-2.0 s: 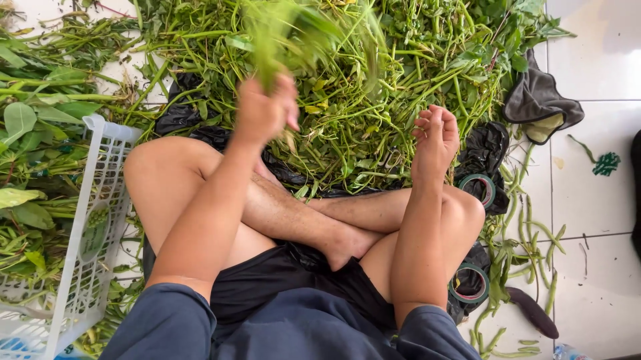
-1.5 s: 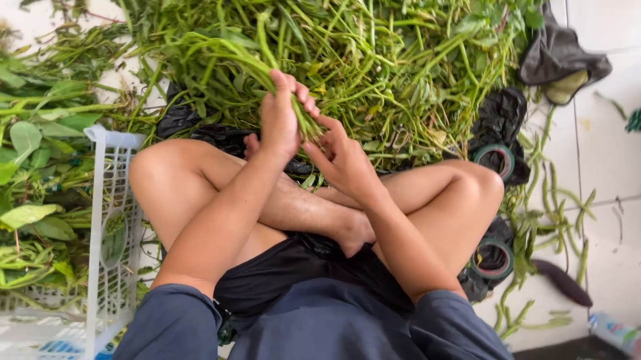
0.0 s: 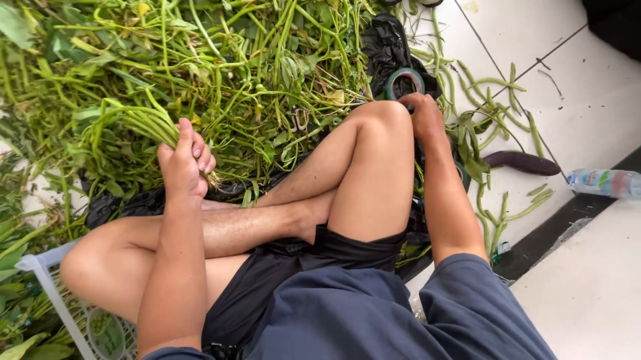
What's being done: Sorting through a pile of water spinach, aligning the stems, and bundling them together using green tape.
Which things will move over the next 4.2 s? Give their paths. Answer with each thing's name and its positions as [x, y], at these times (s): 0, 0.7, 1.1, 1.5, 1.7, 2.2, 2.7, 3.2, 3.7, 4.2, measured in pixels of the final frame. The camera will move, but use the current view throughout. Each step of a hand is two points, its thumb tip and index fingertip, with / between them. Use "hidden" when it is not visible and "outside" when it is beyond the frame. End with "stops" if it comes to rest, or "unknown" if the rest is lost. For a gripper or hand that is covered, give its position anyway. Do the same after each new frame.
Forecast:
bunch of water spinach: [152, 125] [92, 149] [29, 219] [18, 189] [39, 181] [94, 162] [174, 131] [198, 141] [156, 154] [169, 149]
green tape roll: [405, 86] [238, 126] [181, 170] [162, 195] [172, 205] [197, 174] [269, 155] [276, 153] [238, 156] [240, 165]
left hand: [181, 124]/[188, 133] [205, 166]/[175, 199] [159, 195]/[141, 226] [138, 200]/[126, 230] [133, 200]/[132, 233] [170, 168]/[177, 166] [246, 148]/[223, 169] [248, 152]/[238, 172] [217, 168]/[196, 186] [229, 159]/[207, 173]
right hand: [400, 108]/[401, 102] [264, 164]/[264, 150] [206, 205]/[207, 193] [197, 224]/[193, 210] [199, 224]/[200, 210] [222, 191]/[224, 175] [282, 183]/[278, 169] [288, 178]/[283, 164] [255, 178]/[255, 164] [248, 188]/[250, 174]

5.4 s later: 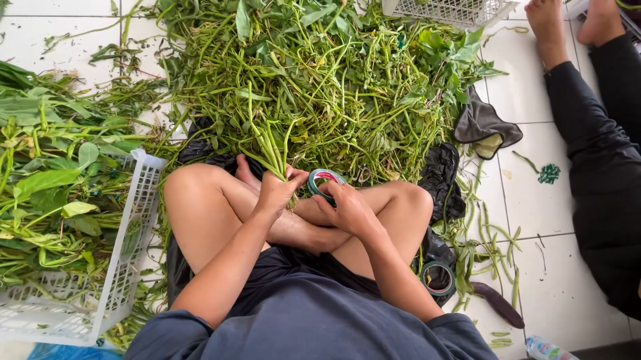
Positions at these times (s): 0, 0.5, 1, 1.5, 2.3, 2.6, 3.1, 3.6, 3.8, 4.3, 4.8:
bunch of water spinach: [270, 148] [269, 155] [245, 164] [255, 147] [250, 150] [240, 154] [253, 158] [262, 159] [270, 160] [271, 161] [280, 152]
green tape roll: [327, 185] [318, 186] [295, 194] [322, 178] [274, 185] [274, 185] [290, 189] [292, 191] [298, 196] [284, 209] [300, 222]
left hand: [309, 173]/[288, 179] [300, 179]/[285, 189] [281, 185]/[263, 193] [288, 161]/[277, 177] [246, 165]/[252, 174] [235, 175]/[236, 168] [258, 181]/[254, 175] [267, 175]/[267, 186] [274, 183]/[274, 190] [285, 195]/[278, 188] [283, 177]/[283, 184]
right hand: [317, 200]/[322, 192] [314, 192]/[315, 181] [303, 195]/[298, 194] [316, 180]/[317, 178] [254, 174]/[264, 173] [246, 174]/[261, 173] [262, 170]/[270, 173] [275, 175]/[277, 174] [282, 179]/[282, 173] [271, 183]/[273, 177] [280, 178]/[287, 169]

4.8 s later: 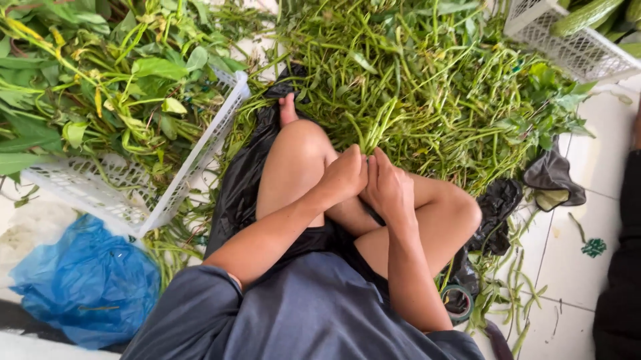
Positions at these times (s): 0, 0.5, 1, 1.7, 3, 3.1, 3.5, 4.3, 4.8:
bunch of water spinach: [373, 132] [390, 141] [388, 131] [385, 129] [401, 135] [409, 129] [405, 118] [400, 158] [393, 160]
green tape roll: [371, 207] [384, 174] [386, 168] [383, 165] [401, 168] [402, 163] [443, 159] [434, 165] [397, 192]
left hand: [367, 157]/[360, 164] [389, 155]/[363, 168] [389, 139]/[363, 162] [381, 134]/[373, 159] [398, 166]/[386, 168] [409, 154]/[396, 160] [418, 145]/[413, 149] [433, 193]/[433, 179] [445, 187]/[443, 172]
right hand: [372, 159]/[375, 152] [369, 178]/[383, 165] [372, 174]/[388, 169] [381, 178]/[393, 171] [395, 176]/[404, 166] [401, 170]/[412, 159] [444, 153]/[452, 148] [417, 157]/[421, 155] [376, 189]/[380, 175]

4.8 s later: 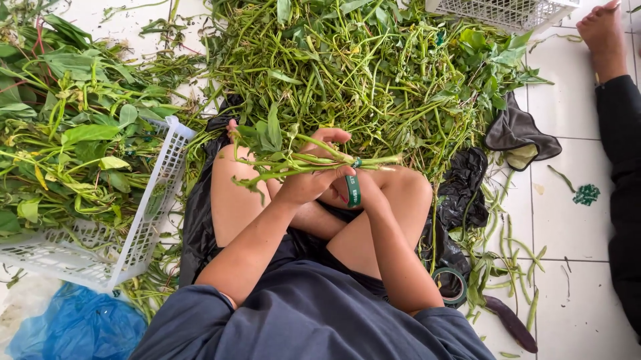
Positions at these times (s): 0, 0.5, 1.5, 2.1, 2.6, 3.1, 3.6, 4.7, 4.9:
bunch of water spinach: [306, 162] [303, 156] [287, 164] [293, 187] [299, 178] [305, 174] [325, 177] [255, 146] [249, 149]
green tape roll: [353, 190] [351, 198] [355, 214] [355, 199] [334, 190] [336, 191] [349, 203] [292, 148] [293, 155]
left hand: [361, 174]/[355, 160] [356, 174]/[356, 158] [326, 190]/[327, 182] [327, 232]/[331, 215] [329, 212]/[329, 195] [329, 207]/[328, 205] [330, 208]/[328, 212] [285, 162]/[285, 161] [279, 163]/[279, 162]
right hand: [331, 192]/[334, 177] [326, 198]/[331, 195] [341, 204]/[335, 228] [340, 180]/[338, 202] [363, 192]/[362, 203] [453, 248]/[457, 251] [442, 226]/[444, 231] [400, 154]/[410, 159] [411, 143]/[415, 153]

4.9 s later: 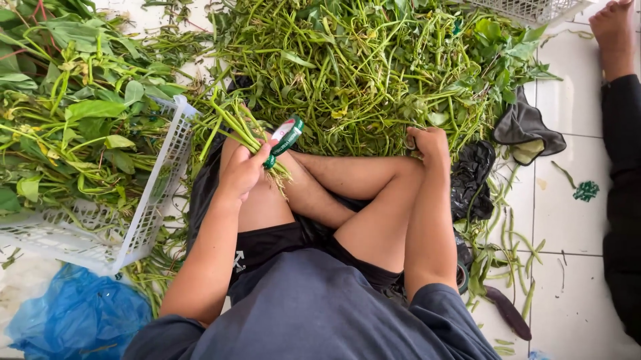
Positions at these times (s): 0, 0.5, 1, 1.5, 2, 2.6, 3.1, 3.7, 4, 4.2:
bunch of water spinach: [240, 128] [263, 125] [267, 111] [270, 91] [283, 94] [280, 97] [289, 103] [283, 100] [281, 102] [279, 104]
green tape roll: [286, 136] [304, 126] [314, 120] [328, 86] [346, 99] [346, 100] [352, 109] [351, 108] [348, 108] [347, 104]
black-handled scissors: [413, 142] [463, 154] [384, 146] [351, 142] [340, 166] [333, 165] [340, 168] [336, 166] stops
left hand: [271, 144]/[271, 143] [298, 145]/[283, 150] [307, 141]/[283, 149] [313, 110]/[294, 120] [323, 118]/[305, 122] [330, 116]/[306, 128] [340, 125]/[311, 135] [338, 124]/[309, 134] [335, 123]/[307, 134] [331, 120]/[305, 132]
right hand: [410, 130]/[414, 140] [466, 150]/[474, 162] [411, 157]/[391, 148] [368, 152]/[359, 144] [340, 165]/[339, 159] [329, 173]/[339, 160] [338, 165]/[340, 155] [335, 165]/[338, 156] stops

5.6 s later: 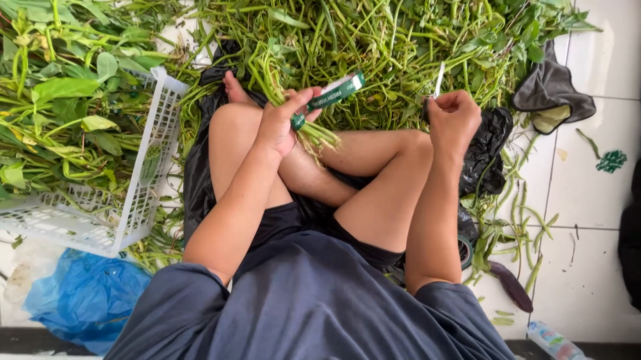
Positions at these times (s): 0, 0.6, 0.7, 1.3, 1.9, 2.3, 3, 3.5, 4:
bunch of water spinach: [272, 88] [259, 95] [194, 83] [13, 132] outside [19, 151] [61, 153] stops
green tape roll: [338, 91] [329, 118] [333, 99] [322, 83] [362, 54] [398, 76] hidden hidden hidden
black-handled scissors: [436, 92] [406, 111] [411, 100] [406, 105] stops
single water spinach stem: hidden hidden hidden hidden hidden hidden hidden [355, 18] [388, 128]
left hand: [310, 93]/[296, 108] [286, 98]/[277, 108] [227, 84]/[221, 103] [27, 129]/[62, 160] [44, 147]/[67, 159] [92, 160]/[82, 195] [335, 47]/[319, 52] [365, 72]/[355, 79] [378, 107]/[370, 112]
right hand: [426, 107]/[431, 107] [336, 122]/[338, 111] [328, 109]/[342, 112] [313, 83]/[333, 97] [361, 62]/[360, 76] [387, 97]/[394, 94] [443, 188]/[448, 196] [445, 131]/[444, 128] [412, 127]/[404, 120]

